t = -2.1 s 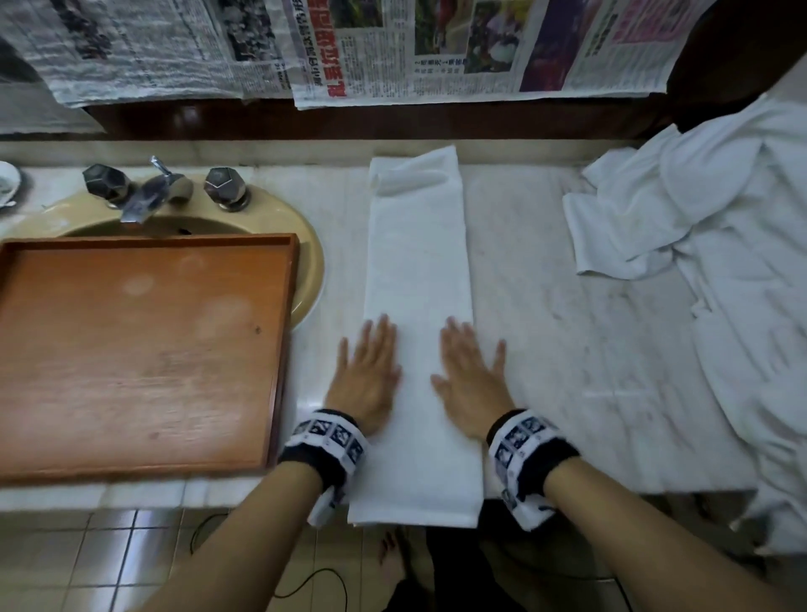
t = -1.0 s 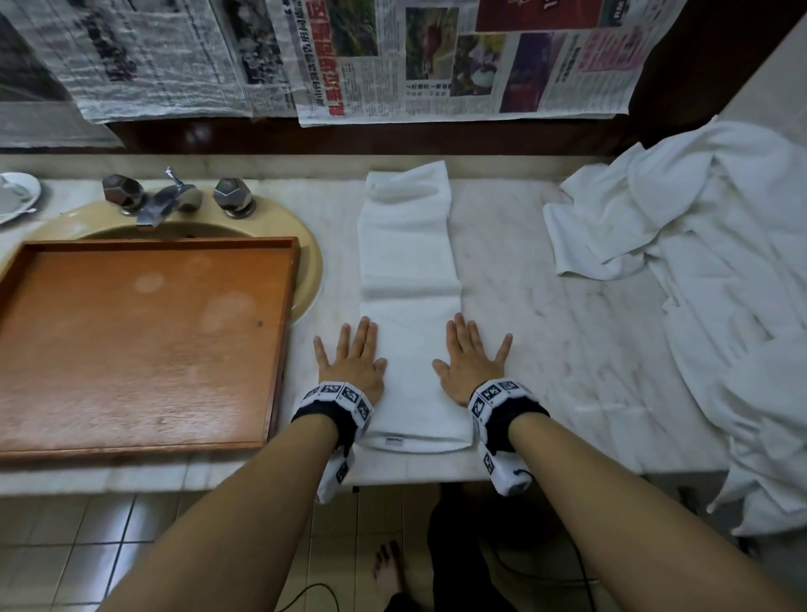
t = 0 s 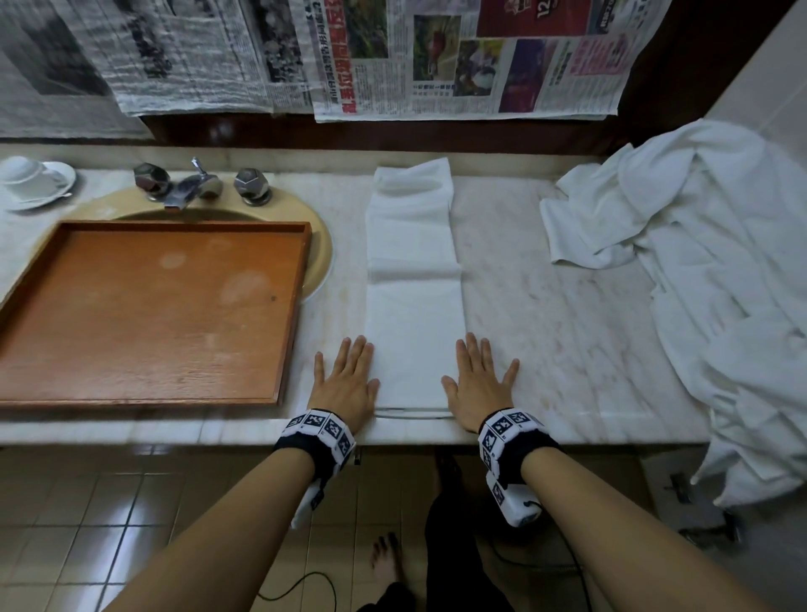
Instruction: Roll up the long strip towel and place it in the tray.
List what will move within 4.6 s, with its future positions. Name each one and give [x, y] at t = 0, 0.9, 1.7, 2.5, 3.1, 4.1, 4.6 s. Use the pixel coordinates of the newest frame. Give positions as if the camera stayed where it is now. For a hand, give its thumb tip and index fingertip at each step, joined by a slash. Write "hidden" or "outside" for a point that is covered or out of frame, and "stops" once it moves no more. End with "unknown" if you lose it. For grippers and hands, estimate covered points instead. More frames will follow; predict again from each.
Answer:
left hand: [373, 378]/[363, 344] [395, 404]/[388, 391] [367, 403]/[368, 398] [378, 401]/[376, 400] [375, 397]/[377, 393] [387, 396]/[380, 390] [378, 382]/[381, 373]
right hand: [446, 374]/[463, 342] [416, 412]/[424, 385] [461, 400]/[457, 399] [443, 412]/[449, 408] [453, 397]/[447, 393] [451, 421]/[451, 414] [451, 382]/[447, 380]

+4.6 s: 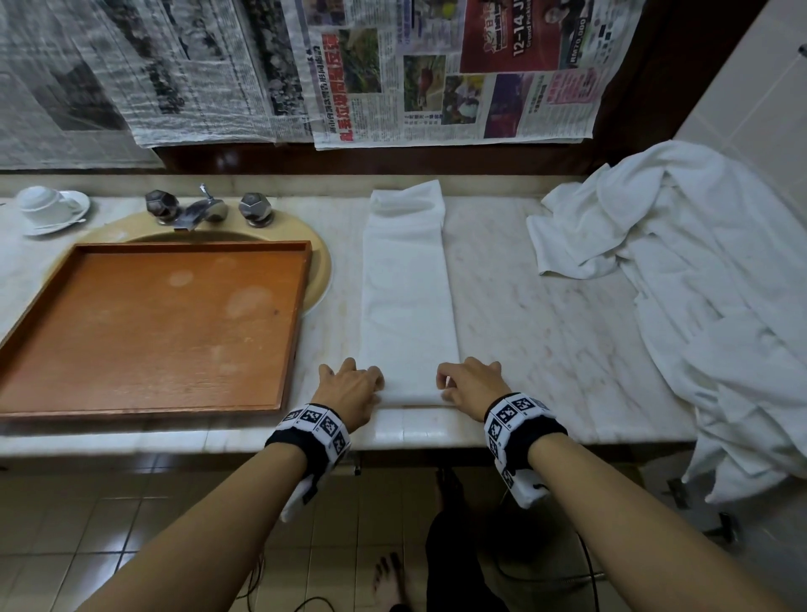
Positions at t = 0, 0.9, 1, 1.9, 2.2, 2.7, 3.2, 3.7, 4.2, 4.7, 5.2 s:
left hand: [377, 388]/[379, 379] [377, 396]/[379, 391] [374, 392]/[380, 388] [392, 394]/[389, 386] [385, 391]/[393, 384] [389, 380]/[393, 384] [394, 384]/[398, 382] [392, 386]/[406, 383] [399, 396]/[415, 379] [396, 409]/[412, 385] [401, 401]/[417, 382]
right hand: [446, 387]/[443, 386] [434, 386]/[432, 380] [439, 389]/[433, 383] [434, 397]/[430, 382] [441, 393]/[427, 382] [420, 404]/[424, 397] [436, 410]/[427, 397] [431, 417]/[425, 391] [436, 428]/[424, 388] [443, 413]/[429, 380] [443, 389]/[425, 375]

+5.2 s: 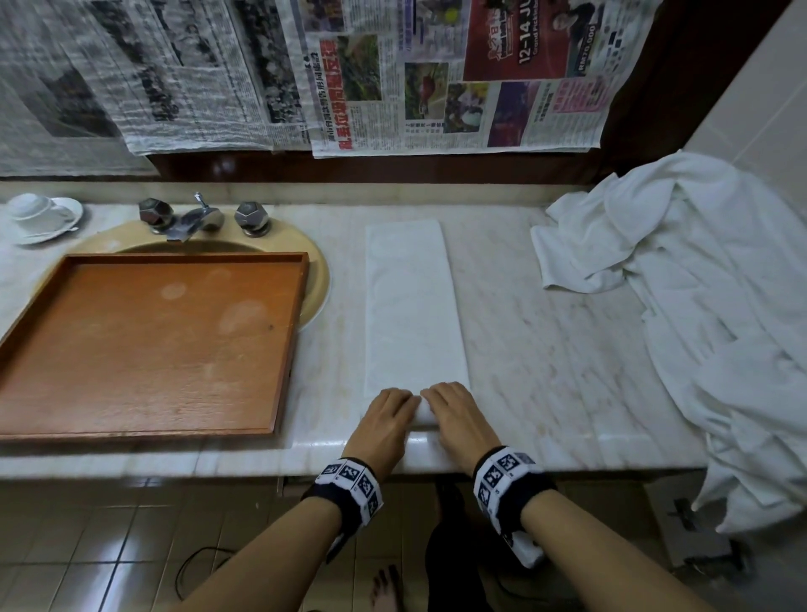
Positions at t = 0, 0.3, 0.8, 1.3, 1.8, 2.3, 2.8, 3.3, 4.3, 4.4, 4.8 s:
white hand towel: [414, 326] [413, 320] [415, 322] [416, 321] [415, 327] [416, 336] [419, 347] [419, 356] [424, 352] [425, 352] [422, 373]
left hand: [399, 425]/[416, 404] [401, 398]/[413, 385] [398, 393]/[410, 378] [396, 390]/[413, 374] [400, 391]/[416, 374] [392, 413]/[410, 388] [397, 415]/[414, 392] [397, 424]/[414, 390] [408, 396]/[420, 376] [407, 393]/[419, 369] [399, 424]/[412, 389]
right hand: [444, 412]/[425, 396] [439, 417]/[426, 389] [439, 400]/[428, 390] [440, 398]/[430, 387] [445, 405]/[430, 385] [445, 409]/[429, 380] [445, 408]/[434, 385] [437, 391]/[426, 377] [435, 405]/[434, 377] [442, 389]/[430, 365] [434, 386]/[435, 370]

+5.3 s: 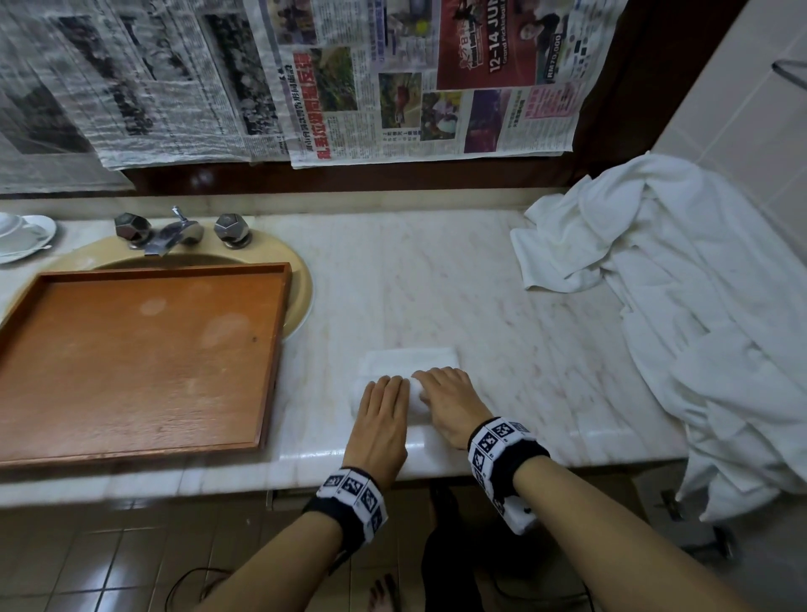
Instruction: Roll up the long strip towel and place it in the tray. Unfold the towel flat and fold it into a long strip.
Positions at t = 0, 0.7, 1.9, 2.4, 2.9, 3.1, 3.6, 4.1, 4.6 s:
white hand towel: [411, 385] [415, 371] [223, 357] [243, 369] [237, 374] stops
brown wooden tray: [135, 362] [135, 362] [135, 362] [135, 362] [135, 362] [138, 362] [143, 355] [135, 354] [213, 319]
left hand: [383, 433]/[397, 394] [402, 404]/[400, 352] [240, 358]/[222, 367] [252, 361]/[236, 389] [139, 393]/[149, 420] [134, 425]/[147, 454] [155, 444]/[171, 454] [142, 416]/[160, 435] [507, 289]/[505, 310]
right hand: [426, 394]/[413, 377] [422, 401]/[421, 347] [301, 410]/[326, 367] [307, 420]/[329, 377] [305, 420]/[328, 377] [305, 420]/[329, 379] [304, 421]/[329, 378] [305, 417]/[328, 379] [563, 313]/[557, 300]

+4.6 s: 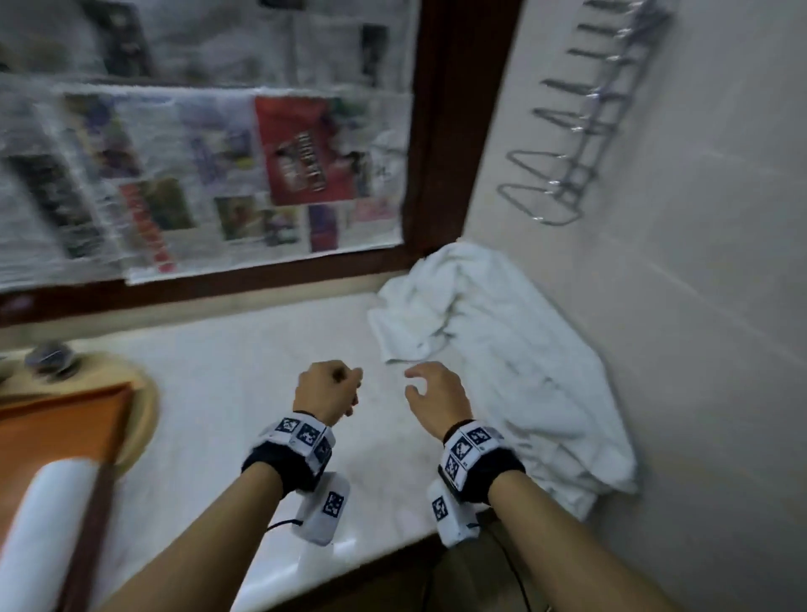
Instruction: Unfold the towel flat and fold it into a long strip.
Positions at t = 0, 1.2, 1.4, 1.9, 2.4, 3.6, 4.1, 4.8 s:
white hand towel: [454, 284] [432, 206] [386, 193] [186, 159] [234, 144] [286, 345] [317, 464] [311, 448]
left hand: [342, 377]/[343, 397] [455, 41]/[448, 55] [369, 1]/[357, 22] outside outside [52, 95]/[53, 115] [232, 385]/[222, 362] [254, 433]/[238, 415]
right hand: [395, 387]/[391, 376] [510, 13]/[499, 1] outside outside outside [351, 90]/[361, 105] [334, 353]/[346, 326] [340, 412]/[347, 383]

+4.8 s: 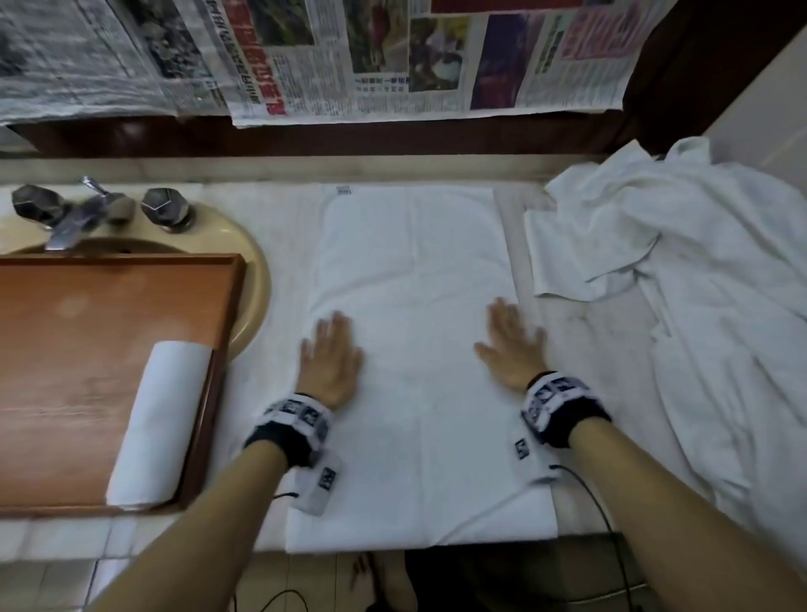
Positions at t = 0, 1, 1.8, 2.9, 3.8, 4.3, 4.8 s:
white hand towel: [420, 366] [418, 368] [415, 367] [424, 351] [422, 322] [424, 315] [415, 315]
left hand: [365, 349]/[349, 320] [398, 429]/[386, 390] [399, 432]/[389, 384] [418, 290]/[404, 268] [412, 241]/[410, 225] [404, 211]/[403, 198] [364, 218]/[352, 196]
right hand: [467, 347]/[480, 310] [429, 446]/[428, 402] [419, 436]/[419, 389] [441, 307]/[450, 270] [439, 254]/[438, 226] [431, 229]/[427, 201] [452, 222]/[459, 196]

